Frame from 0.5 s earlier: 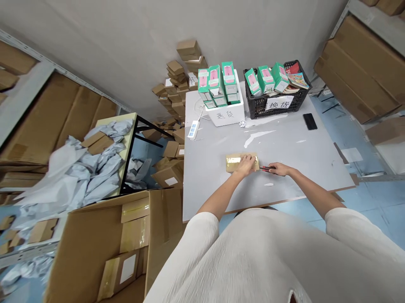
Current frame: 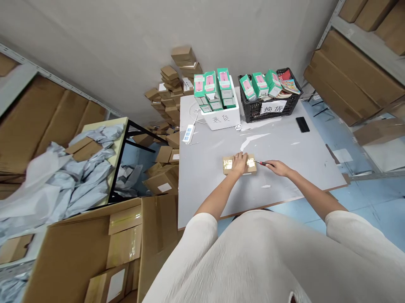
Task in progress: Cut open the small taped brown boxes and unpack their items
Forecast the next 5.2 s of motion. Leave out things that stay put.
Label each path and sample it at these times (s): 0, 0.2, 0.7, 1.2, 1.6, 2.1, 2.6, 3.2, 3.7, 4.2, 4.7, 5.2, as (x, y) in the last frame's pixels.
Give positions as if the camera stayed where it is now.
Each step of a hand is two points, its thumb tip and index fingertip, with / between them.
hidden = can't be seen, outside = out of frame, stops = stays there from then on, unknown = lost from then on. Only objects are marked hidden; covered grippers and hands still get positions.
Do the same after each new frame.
small taped brown box: (239, 164) (240, 165) (240, 165) (240, 165) (240, 164) (239, 166) (240, 165) (238, 164) (236, 163) (231, 165) stops
red and black utility knife: (266, 164) (265, 166) (264, 166) (264, 165) (263, 164) (264, 163) (261, 155) (245, 158) (245, 158) (241, 151) (250, 161) (254, 159)
left hand: (247, 165)/(247, 155) (248, 167)/(247, 154) (247, 164)/(249, 158) (247, 164)/(251, 155) (247, 164)/(250, 154) (246, 165)/(250, 155) (247, 165)/(247, 157) (229, 172)/(235, 167) (244, 168)/(237, 159) (235, 179)/(239, 160) (235, 174)/(239, 165) (232, 174)/(239, 166)
right hand: (266, 165)/(263, 165) (265, 168)/(262, 164) (265, 168)/(262, 164) (264, 167)/(261, 163) (263, 166)/(261, 162) (264, 165)/(261, 160) (261, 158)/(260, 155) (245, 160)/(246, 160) (245, 161)/(245, 161) (241, 153)/(243, 155) (245, 160)/(247, 164) (254, 162)/(256, 161)

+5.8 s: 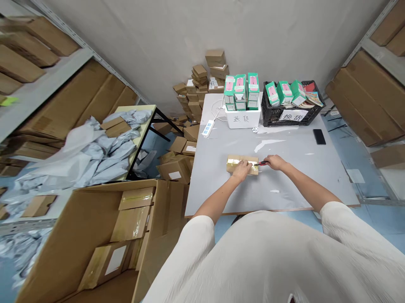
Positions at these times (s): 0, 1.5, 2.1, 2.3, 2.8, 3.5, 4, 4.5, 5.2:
red and black utility knife: (264, 163) (267, 166) (270, 171) (270, 174) (271, 175) (271, 166) (268, 167) (267, 166) (275, 161)
left hand: (244, 173)/(251, 167) (245, 174)/(251, 166) (244, 174)/(252, 166) (244, 174)/(252, 168) (245, 172)/(253, 166) (250, 164)/(252, 157) stops
right hand: (265, 163)/(263, 164) (266, 170)/(266, 171) (265, 173)/(265, 173) (265, 174)/(265, 175) (267, 176)/(268, 178) (270, 168)/(268, 166) (269, 170)/(265, 167) (267, 169)/(265, 165) (276, 165)/(276, 163)

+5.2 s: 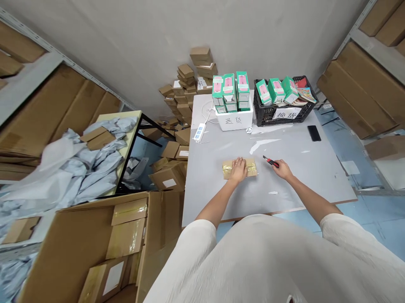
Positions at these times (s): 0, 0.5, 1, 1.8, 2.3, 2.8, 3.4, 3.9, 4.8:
left hand: (246, 167)/(247, 161) (237, 174)/(239, 167) (237, 174)/(239, 167) (229, 175)/(226, 164) (228, 177)/(229, 169) (229, 175)/(229, 170) (232, 184)/(235, 171) (229, 184)/(228, 166) (231, 182)/(231, 159)
right hand: (272, 166)/(272, 163) (275, 164)/(277, 163) (272, 162)/(274, 159) (254, 165)/(251, 160) (254, 153)/(256, 152) (254, 158)/(253, 158) (250, 163)/(253, 160) (248, 166)/(253, 158) (262, 163)/(262, 154)

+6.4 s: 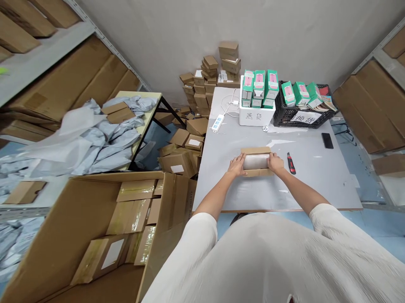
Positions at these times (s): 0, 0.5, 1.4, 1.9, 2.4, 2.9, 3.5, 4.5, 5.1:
small taped brown box: (256, 162) (257, 161) (255, 161) (257, 158) (259, 157) (251, 141) (255, 143) stops
white foam wrapping sleeve: (256, 162) (253, 161) (253, 161) (257, 150) (264, 140) (268, 139) (263, 158) (265, 168) (256, 137)
green and yellow book: hidden hidden hidden hidden hidden hidden hidden (252, 164) (220, 149)
left hand: (247, 174)/(247, 152) (247, 175)/(246, 151) (247, 174)/(245, 152) (248, 171)/(245, 150) (248, 172)/(245, 166) (245, 154)/(242, 148) (252, 154)/(253, 155) (235, 158)/(237, 158) (203, 151)/(203, 150)
right hand: (268, 159)/(269, 156) (255, 161)/(254, 157) (259, 162)/(255, 162) (266, 151)/(261, 150) (271, 143)/(268, 141) (273, 143)/(271, 140) (266, 159)/(263, 157) (271, 163)/(267, 162) (265, 136)/(261, 134)

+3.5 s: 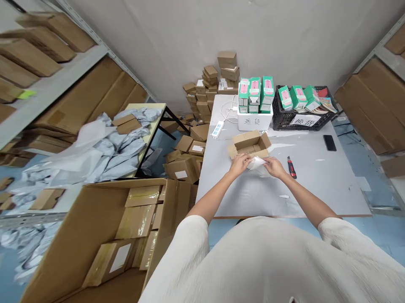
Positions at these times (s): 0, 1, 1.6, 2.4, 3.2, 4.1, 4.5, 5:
white foam wrapping sleeve: (257, 165) (259, 171) (252, 140) (243, 138) stops
green and yellow book: hidden (249, 170) (217, 156) (234, 147) (256, 158) (256, 154) (254, 155) (251, 152)
left hand: (249, 159)/(251, 160) (233, 164)/(235, 164) (200, 159)/(201, 158) (215, 153)/(216, 152) (246, 158)/(240, 152) (252, 150)/(253, 152) (245, 149)/(247, 150) (253, 159)/(249, 153)
right hand: (264, 164)/(261, 162) (270, 168)/(266, 167) (262, 141)/(258, 139) (249, 151)/(247, 152) (261, 155)/(261, 153) (257, 162)/(253, 155) (263, 160)/(262, 160) (257, 161)/(256, 158)

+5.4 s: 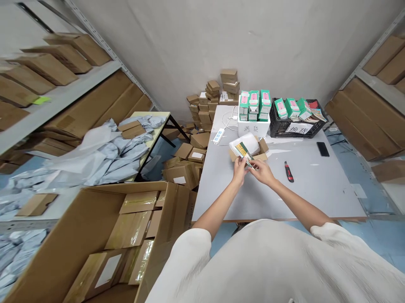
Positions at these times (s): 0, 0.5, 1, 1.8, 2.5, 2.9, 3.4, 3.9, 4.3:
green and yellow book: (246, 155) (244, 160) (250, 157) (302, 136) (320, 123) (316, 113) stops
left hand: (246, 156)/(244, 155) (236, 158)/(237, 159) (241, 151)/(243, 154) (296, 148)/(290, 144) (314, 132)/(308, 130) (312, 120)/(307, 119) (308, 125)/(306, 121) (302, 131)/(301, 131) (277, 141)/(275, 140)
right hand: (248, 168)/(247, 164) (257, 165)/(258, 158) (262, 166)/(262, 166) (312, 146)/(308, 146) (326, 133)/(323, 134) (321, 122)/(321, 122) (318, 125)/(319, 122) (313, 136)/(311, 134) (291, 143)/(289, 142)

